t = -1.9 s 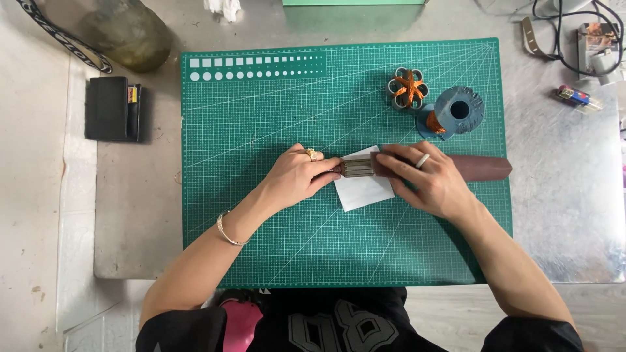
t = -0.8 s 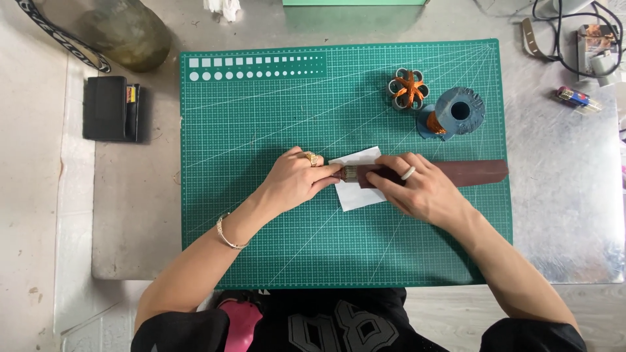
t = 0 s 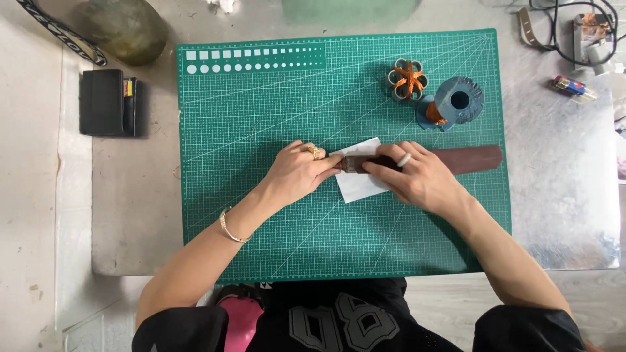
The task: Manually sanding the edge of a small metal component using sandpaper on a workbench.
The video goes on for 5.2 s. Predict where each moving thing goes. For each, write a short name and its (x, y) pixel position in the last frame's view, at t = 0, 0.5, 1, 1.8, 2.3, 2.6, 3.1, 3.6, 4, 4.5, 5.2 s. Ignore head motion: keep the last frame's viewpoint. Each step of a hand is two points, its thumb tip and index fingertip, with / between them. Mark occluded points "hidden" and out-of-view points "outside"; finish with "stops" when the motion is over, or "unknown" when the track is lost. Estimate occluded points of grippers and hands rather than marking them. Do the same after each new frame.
left hand: (338, 170)/(339, 159) (339, 170)/(339, 159) (353, 175)/(352, 154) stops

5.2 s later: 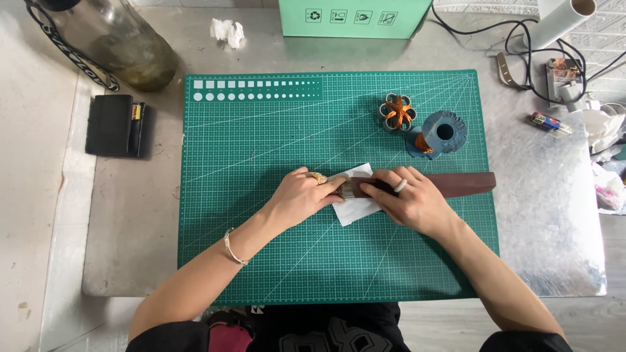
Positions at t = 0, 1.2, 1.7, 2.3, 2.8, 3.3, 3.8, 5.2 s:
reddish-brown sandpaper strip: (429, 184) (428, 182) (423, 183) (421, 181) (421, 183) (428, 184) (417, 181) (432, 184)
right hand: (374, 196)/(367, 189) (370, 195)/(362, 187) (370, 193)/(360, 189) (367, 193)/(360, 187) (366, 195)/(358, 188) (374, 194)/(366, 188) (363, 195)/(355, 192) (380, 196)/(364, 190)

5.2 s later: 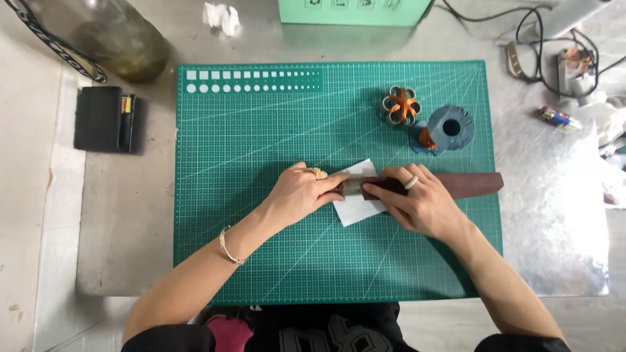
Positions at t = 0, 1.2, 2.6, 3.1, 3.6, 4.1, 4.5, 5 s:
reddish-brown sandpaper strip: (438, 185) (440, 185) (424, 182) (432, 181) (427, 182) (416, 181) (418, 182) (425, 184)
small cylindrical metal component: (350, 187) (349, 187) (341, 188) (349, 188) (344, 188) (336, 190) (337, 191) (342, 188)
right hand: (384, 197)/(367, 190) (382, 196)/(364, 187) (369, 196)/(352, 188) (380, 194)/(362, 185) (372, 196)/(354, 189) (362, 195)/(344, 189) (362, 199)/(345, 191) (368, 200)/(352, 190)

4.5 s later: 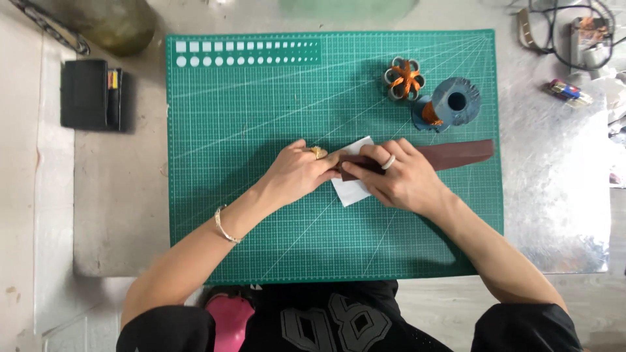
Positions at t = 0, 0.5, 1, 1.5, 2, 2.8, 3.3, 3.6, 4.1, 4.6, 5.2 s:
reddish-brown sandpaper strip: (423, 157) (429, 159) (436, 161) (426, 160) (423, 160) (429, 160) (430, 162) (432, 161) (431, 158) (419, 159) (433, 162)
right hand: (363, 176)/(345, 168) (370, 177)/(353, 167) (377, 175)/(360, 165) (366, 176)/(348, 168) (365, 176)/(347, 168) (370, 176)/(353, 168) (369, 177)/(351, 167) (377, 176)/(359, 166) (375, 172)/(358, 164) (361, 175)/(344, 169) (375, 179)/(357, 167)

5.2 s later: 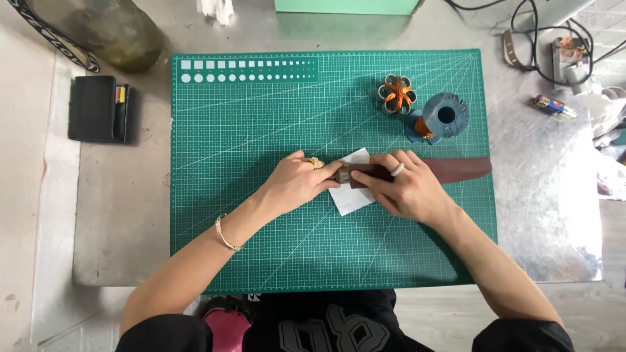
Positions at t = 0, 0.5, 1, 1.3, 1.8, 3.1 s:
reddish-brown sandpaper strip: (425, 170) (425, 172) (416, 168) (427, 170) (412, 169) (422, 168)
right hand: (371, 186)/(353, 175) (366, 187)/(351, 178) (359, 188)/(342, 180) (373, 183)/(356, 175) (357, 187)/(343, 179) (365, 185)/(354, 176)

